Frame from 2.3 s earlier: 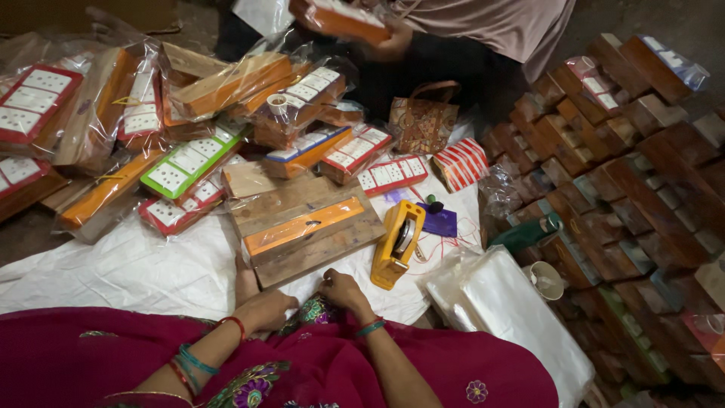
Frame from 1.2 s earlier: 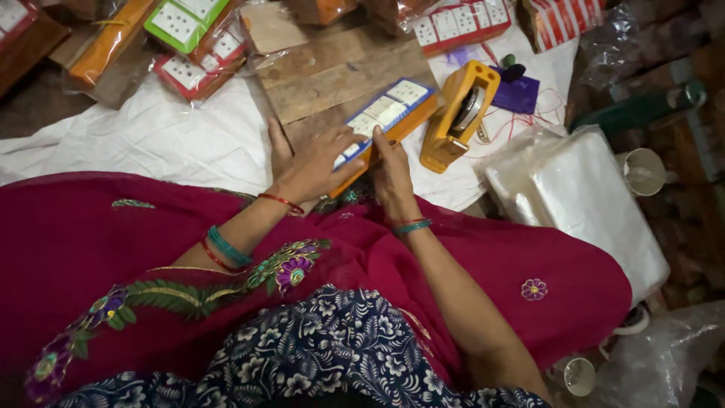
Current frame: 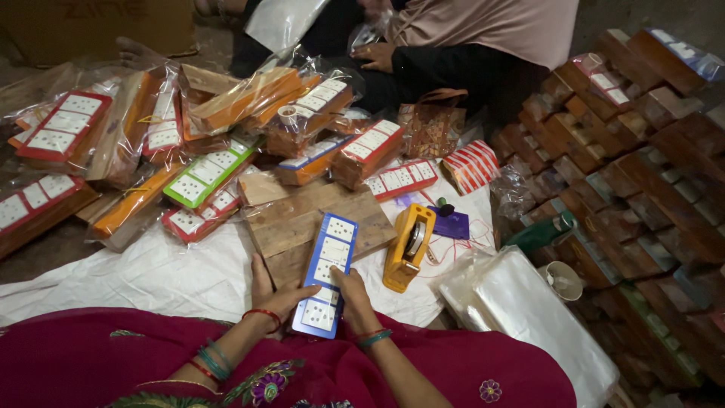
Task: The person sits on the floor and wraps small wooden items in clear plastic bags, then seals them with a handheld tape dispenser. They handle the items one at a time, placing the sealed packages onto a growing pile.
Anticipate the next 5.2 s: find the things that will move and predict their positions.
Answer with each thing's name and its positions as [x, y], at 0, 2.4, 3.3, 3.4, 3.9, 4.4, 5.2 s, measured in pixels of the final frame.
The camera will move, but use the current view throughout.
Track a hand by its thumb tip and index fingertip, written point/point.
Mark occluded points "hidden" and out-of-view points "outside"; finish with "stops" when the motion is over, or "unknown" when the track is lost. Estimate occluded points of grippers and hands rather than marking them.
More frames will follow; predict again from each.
left hand: [319, 280]/[292, 253] [293, 209]/[298, 197] [356, 385]/[336, 384] [350, 384]/[330, 383] [331, 387]/[315, 385] [299, 256]/[294, 252] [208, 214]/[187, 185]
right hand: [332, 268]/[327, 268] [375, 255]/[364, 253] [344, 255]/[341, 255] [333, 254]/[328, 256] [321, 275]/[314, 276] [321, 306]/[322, 317] [305, 297]/[307, 308]

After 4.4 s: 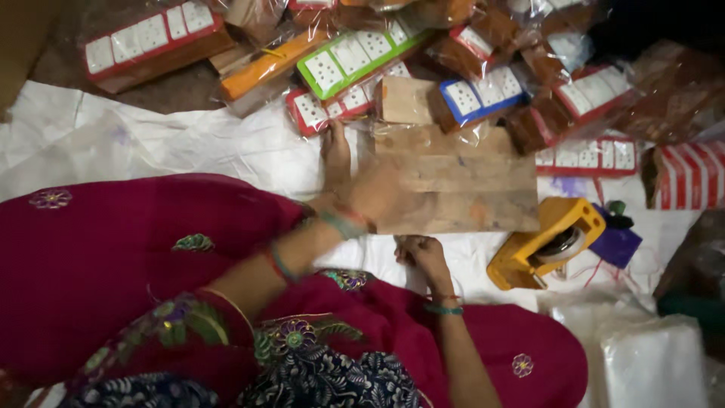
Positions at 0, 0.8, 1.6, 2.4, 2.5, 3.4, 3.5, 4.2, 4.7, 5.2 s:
green-faced wooden switchboard in plastic: [360, 53] [368, 55] [342, 97] [438, 214] [443, 215] [424, 177] [424, 176] [436, 186] [439, 208] [433, 213]
left hand: [407, 188]/[403, 181] [332, 100]/[322, 55] [333, 118]/[314, 122] [380, 243]/[375, 189] [385, 239]/[375, 186] [367, 222]/[367, 194] [368, 220]/[369, 190] [391, 193]/[383, 175] [392, 234]/[398, 189] [364, 270]/[368, 200]
right hand: [404, 243]/[401, 253] [393, 228]/[390, 238] [408, 229]/[403, 237] [431, 224]/[419, 217] [431, 224]/[422, 217] [419, 226]/[413, 225] [418, 226]/[414, 225] [415, 227]/[410, 225] [406, 231]/[398, 226] [515, 216]/[531, 203]

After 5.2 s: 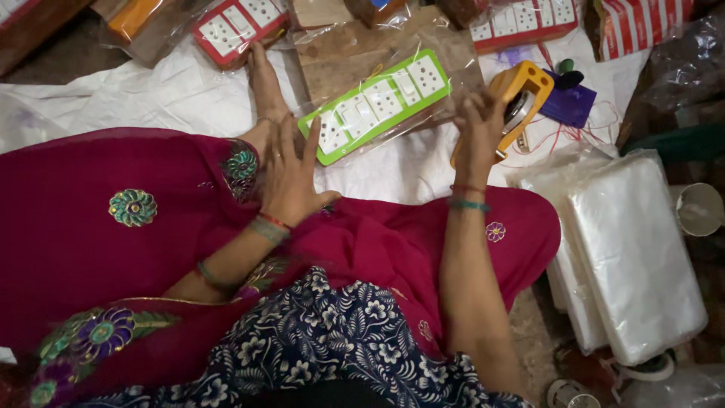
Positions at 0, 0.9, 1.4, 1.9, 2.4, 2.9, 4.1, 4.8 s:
green-faced wooden switchboard in plastic: [376, 108] [379, 140] [415, 201] [409, 212] [422, 222] [469, 244] [493, 263] [441, 189]
left hand: [335, 199]/[313, 122] [313, 133]/[262, 59] [383, 220]/[380, 176] [389, 232]/[393, 197] [365, 221]/[389, 180] [348, 159]/[354, 159] [406, 213]/[413, 181] [369, 136]/[375, 126]
right hand: [469, 102]/[483, 86] [503, 100]/[519, 80] [571, 235]/[585, 182] [439, 243]/[478, 162] [528, 237]/[529, 231] [636, 273]/[646, 267] [674, 296]/[687, 295] [621, 202]/[631, 194]

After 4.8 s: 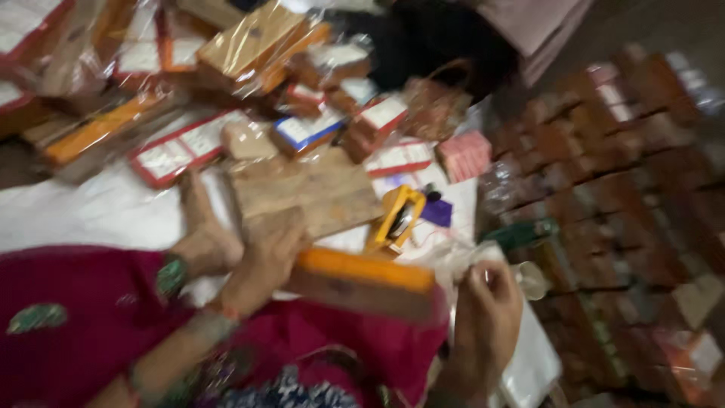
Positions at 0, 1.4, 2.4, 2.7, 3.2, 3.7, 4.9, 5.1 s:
green-faced wooden switchboard in plastic: [360, 281] [322, 219] [322, 203] [309, 193] [306, 186] [312, 214] [310, 210] [305, 207]
left hand: [299, 243]/[304, 235] [280, 218]/[283, 214] [292, 185]/[298, 180] [261, 173]/[265, 169] [245, 185]/[240, 170] [288, 212]/[291, 201] [271, 203]/[271, 197] [272, 203]/[273, 197]
right hand: [476, 276]/[480, 271] [372, 210]/[373, 208] [376, 190]/[376, 189] [379, 188]/[383, 187] [376, 170]/[376, 153] [354, 186]/[352, 174] [352, 216]/[360, 191] [353, 212]/[352, 204]

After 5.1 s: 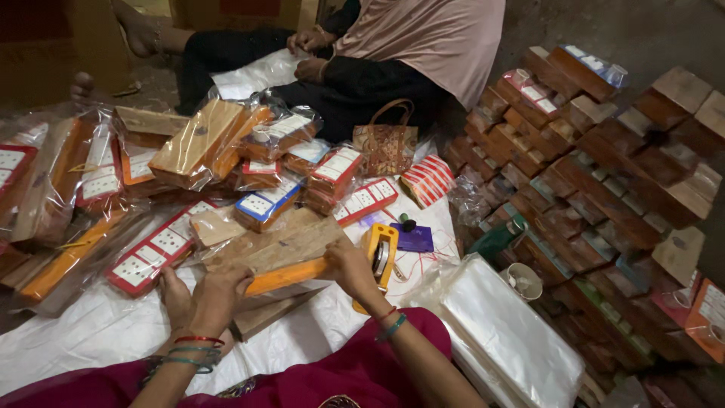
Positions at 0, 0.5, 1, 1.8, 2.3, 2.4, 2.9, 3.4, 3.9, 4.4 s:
left hand: [251, 279]/[250, 273] [253, 278]/[254, 279] [252, 274]/[253, 276] [261, 249]/[260, 246] [266, 267]/[271, 248] [271, 268]/[271, 260] [272, 272]/[275, 263] [278, 271]/[273, 268] [284, 276]/[277, 252] [285, 274]/[286, 267]
right hand: [330, 264]/[327, 258] [345, 257]/[344, 256] [334, 261]/[335, 257] [327, 236]/[331, 237] [334, 234]/[335, 234] [334, 238]/[337, 233] [398, 257]/[401, 259] [379, 274]/[376, 272] [389, 267]/[387, 274] [354, 296]/[358, 295]

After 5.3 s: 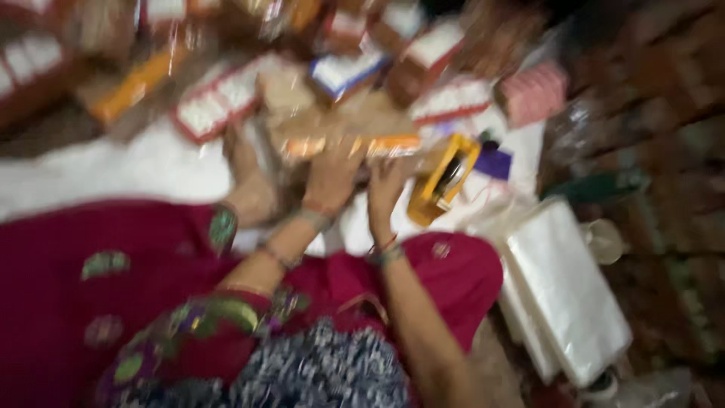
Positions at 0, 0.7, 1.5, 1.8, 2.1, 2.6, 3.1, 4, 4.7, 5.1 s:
left hand: [357, 163]/[365, 143] [342, 175]/[346, 155] [290, 145]/[297, 141] [285, 133]/[289, 120] [305, 146]/[309, 140] [298, 141]/[306, 130] [298, 158]/[298, 151] stops
right hand: [373, 156]/[386, 156] [354, 172]/[358, 134] [341, 177]/[361, 137] [345, 169]/[361, 133] [343, 169]/[362, 134] [340, 173]/[361, 136] [344, 173]/[358, 132] [405, 152]/[429, 128] [444, 183]/[443, 183] [444, 182]/[442, 181]

